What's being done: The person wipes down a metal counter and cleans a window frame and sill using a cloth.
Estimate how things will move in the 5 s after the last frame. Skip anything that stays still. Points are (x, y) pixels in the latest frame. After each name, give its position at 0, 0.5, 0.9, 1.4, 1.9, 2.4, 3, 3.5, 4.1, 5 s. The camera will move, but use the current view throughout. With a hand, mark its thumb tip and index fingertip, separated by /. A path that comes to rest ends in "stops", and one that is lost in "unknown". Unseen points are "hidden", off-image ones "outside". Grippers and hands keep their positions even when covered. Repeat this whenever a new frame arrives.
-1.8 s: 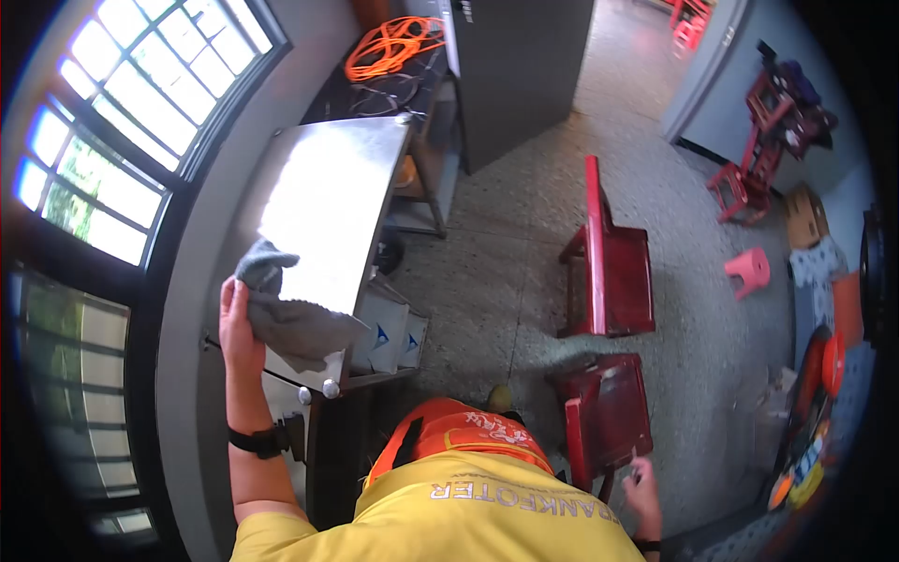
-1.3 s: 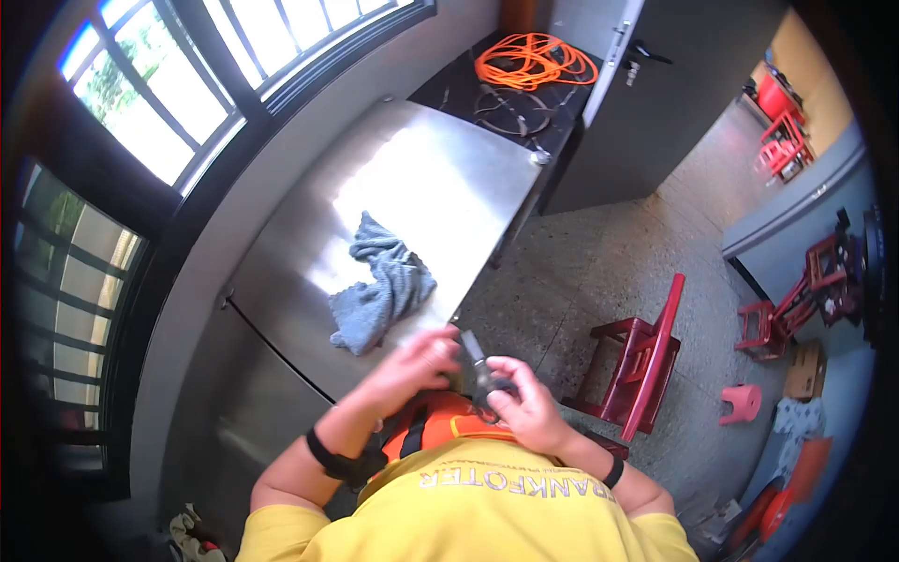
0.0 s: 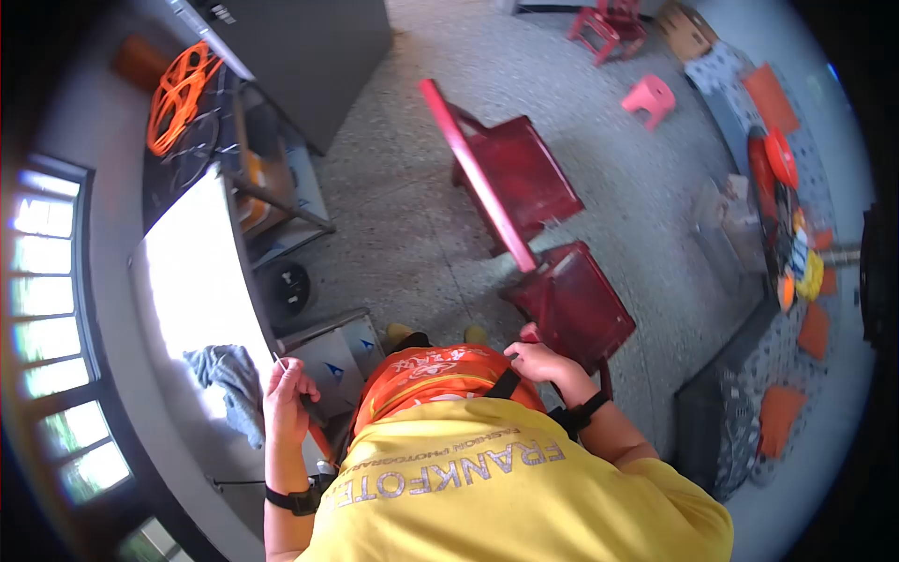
blue-grey cloth: (233, 385) (233, 385) (216, 363) (243, 364) (212, 292) (190, 237) (189, 314) (202, 398) (177, 382) (122, 345)
black-handled scissors: (302, 398) (253, 453) hidden hidden hidden hidden hidden hidden hidden hidden
left hand: (293, 363)/(298, 365) (227, 428)/(230, 425) (256, 451)/(264, 449) (257, 432)/(262, 437) (257, 439)/(261, 441) (259, 448)/(261, 449) (264, 443)/(261, 446) stops
right hand: (510, 364)/(508, 358) (181, 315)/(183, 308) (222, 375)/(205, 368) (241, 372)/(239, 381) (221, 319)/(213, 315) (196, 240)/(190, 230) (188, 309)/(179, 308) (206, 401)/(199, 409) (183, 399)/(181, 400) (107, 338)/(107, 324)

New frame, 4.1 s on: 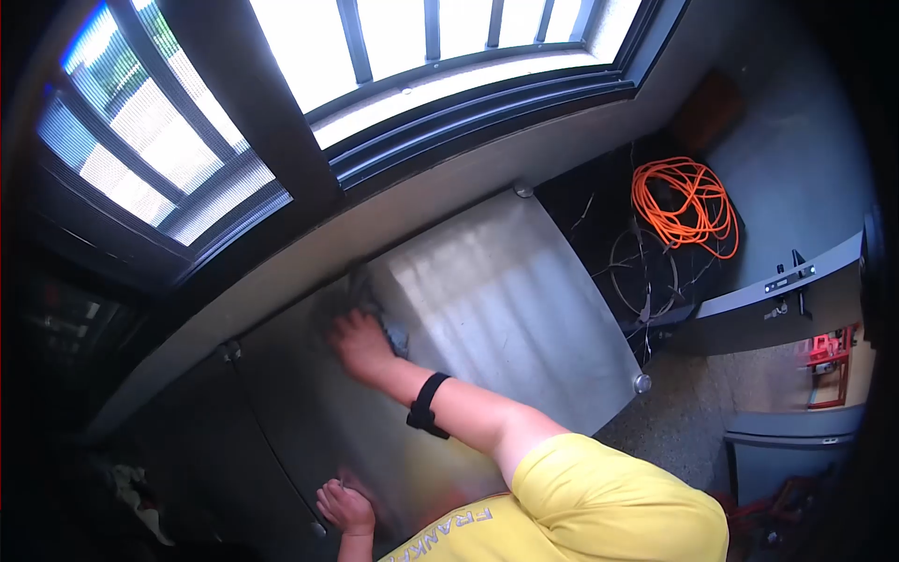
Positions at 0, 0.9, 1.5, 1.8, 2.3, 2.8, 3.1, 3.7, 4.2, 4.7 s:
blue-grey cloth: (360, 309) (405, 220) (372, 233) (298, 298) (231, 321) (180, 362) (173, 366) (279, 310) (293, 295) (246, 345)
right hand: (345, 347)/(341, 336) (418, 191)/(439, 183) (386, 211)/(402, 203) (302, 291)/(311, 284) (245, 343)/(222, 343) (191, 403)/(178, 397) (187, 380)/(181, 376) (280, 323)/(271, 313) (302, 304)/(292, 298) (245, 366)/(232, 356)

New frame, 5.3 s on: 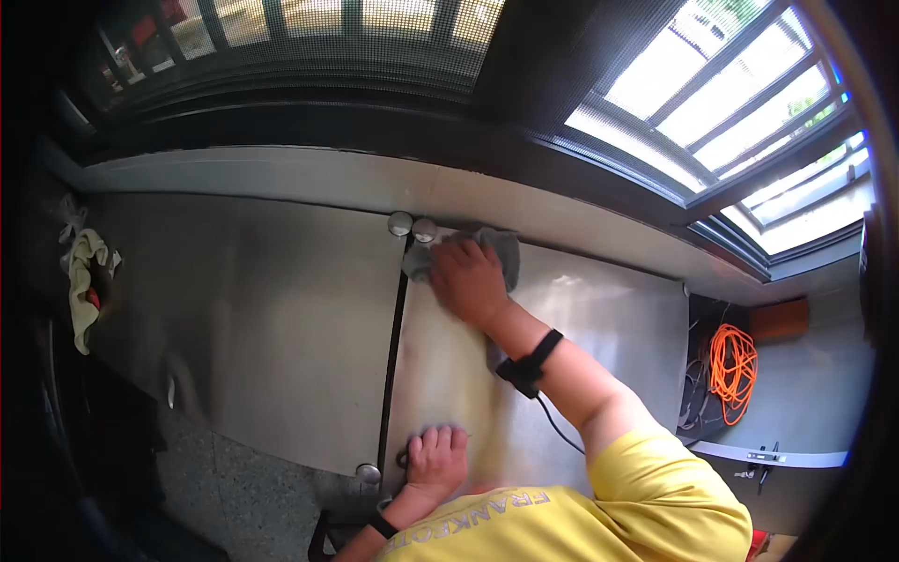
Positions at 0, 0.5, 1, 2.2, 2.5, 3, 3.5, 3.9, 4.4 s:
blue-grey cloth: (471, 253) (471, 258) (464, 263) (479, 261) (480, 269) (490, 279) (496, 288) (560, 268) (674, 410)
right hand: (433, 276)/(435, 248) (423, 225)/(434, 227) (422, 232)/(437, 224) (434, 249)/(425, 228) (442, 258)/(428, 230) (449, 273)/(441, 250) (426, 316)/(421, 293) (546, 292)/(538, 277) (658, 417)/(670, 404)

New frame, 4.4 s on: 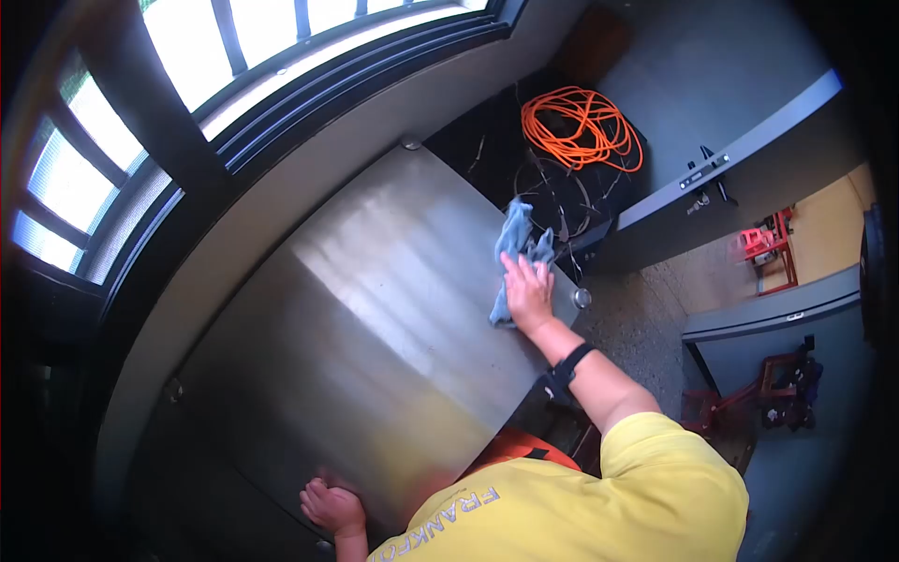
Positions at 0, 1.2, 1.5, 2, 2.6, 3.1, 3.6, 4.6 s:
blue-grey cloth: (517, 256) (575, 317) (587, 309) (564, 309) (529, 394) (594, 355) (581, 302) (566, 340)
black-handled scissors: hidden hidden hidden hidden (313, 460) (530, 334) (449, 309) (455, 307)
left hand: (328, 491)/(323, 484) (320, 490)/(315, 481) (323, 490)/(317, 482) (323, 489)/(316, 481) (341, 462)/(326, 451) (550, 337)/(544, 320) (505, 304)/(506, 281) (550, 285)/(547, 282)
right hand: (506, 279)/(505, 257) (559, 338)/(565, 325) (590, 289)/(598, 279) (575, 296)/(587, 286) (538, 384)/(544, 363) (599, 342)/(599, 333) (580, 292)/(584, 284) (587, 382)/(577, 384)

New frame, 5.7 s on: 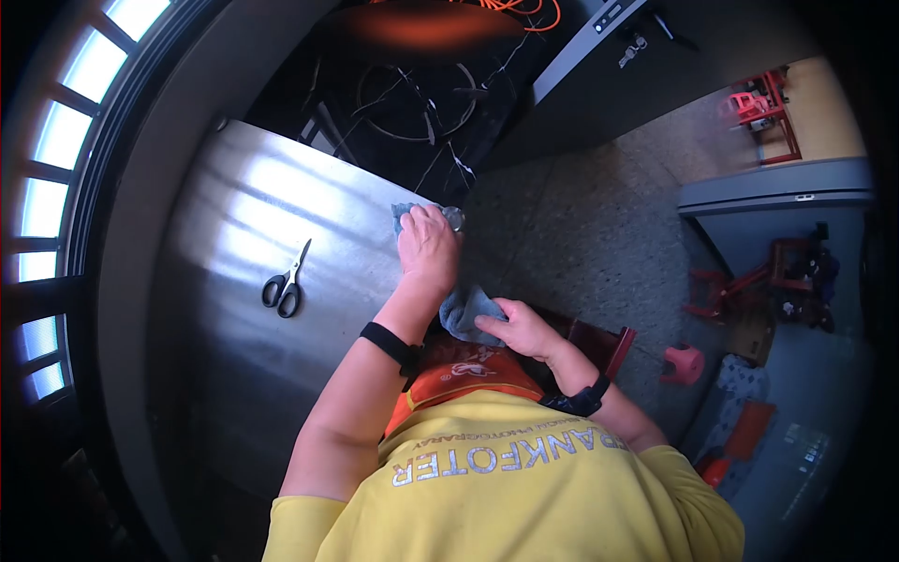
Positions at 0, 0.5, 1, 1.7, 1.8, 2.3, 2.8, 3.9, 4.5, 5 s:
blue-grey cloth: (458, 295) (460, 288) (469, 294) (461, 289) (461, 287) (461, 291) (465, 296) (460, 291) (452, 285) (445, 277)
left hand: (451, 235)/(434, 219) (432, 248)/(425, 239) (442, 240)/(424, 220) (439, 237)/(408, 208) (437, 237)/(406, 207) (444, 241)/(408, 202) (441, 240)/(408, 197) (428, 222)/(388, 189) (424, 218)/(395, 186) (434, 209)/(432, 202)
right hand: (476, 319)/(472, 319) (488, 324)/(487, 321) (488, 320)/(488, 314) (479, 323)/(480, 313) (481, 321)/(481, 314) (477, 321)/(476, 313) (476, 320)/(476, 314) (478, 320)/(478, 315) (478, 320)/(480, 314) (469, 303)/(470, 298)

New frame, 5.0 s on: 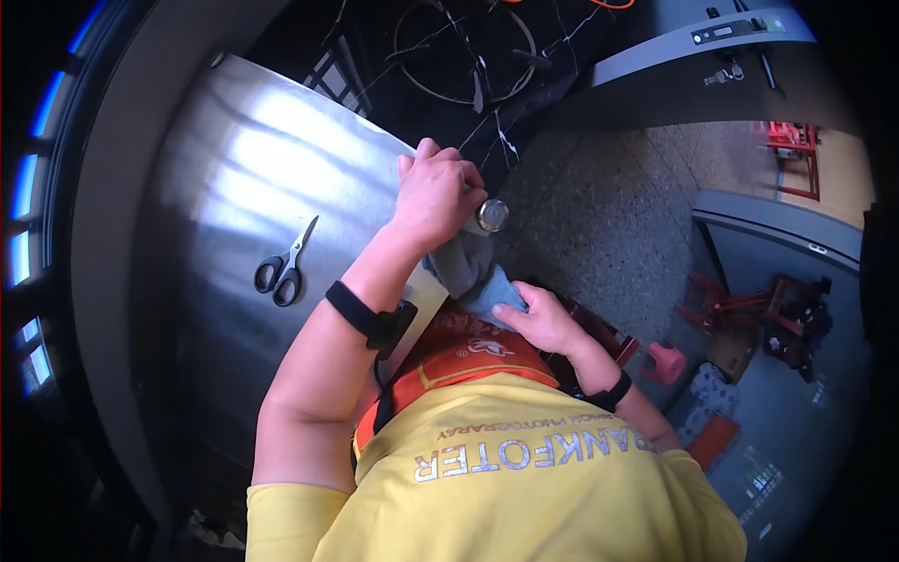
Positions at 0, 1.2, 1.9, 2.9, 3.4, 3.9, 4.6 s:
left hand: (476, 200)/(473, 190) (477, 195)/(478, 184) (470, 196)/(470, 173) (478, 196)/(477, 160) (476, 202)/(473, 157) (470, 199)/(463, 151) (467, 203)/(461, 147)
right hand: (495, 309)/(495, 302) (503, 299)/(502, 291) (504, 297)/(505, 291) (499, 290)/(500, 284) (502, 289)/(503, 284) (506, 289)/(507, 282) (509, 296)/(509, 289)

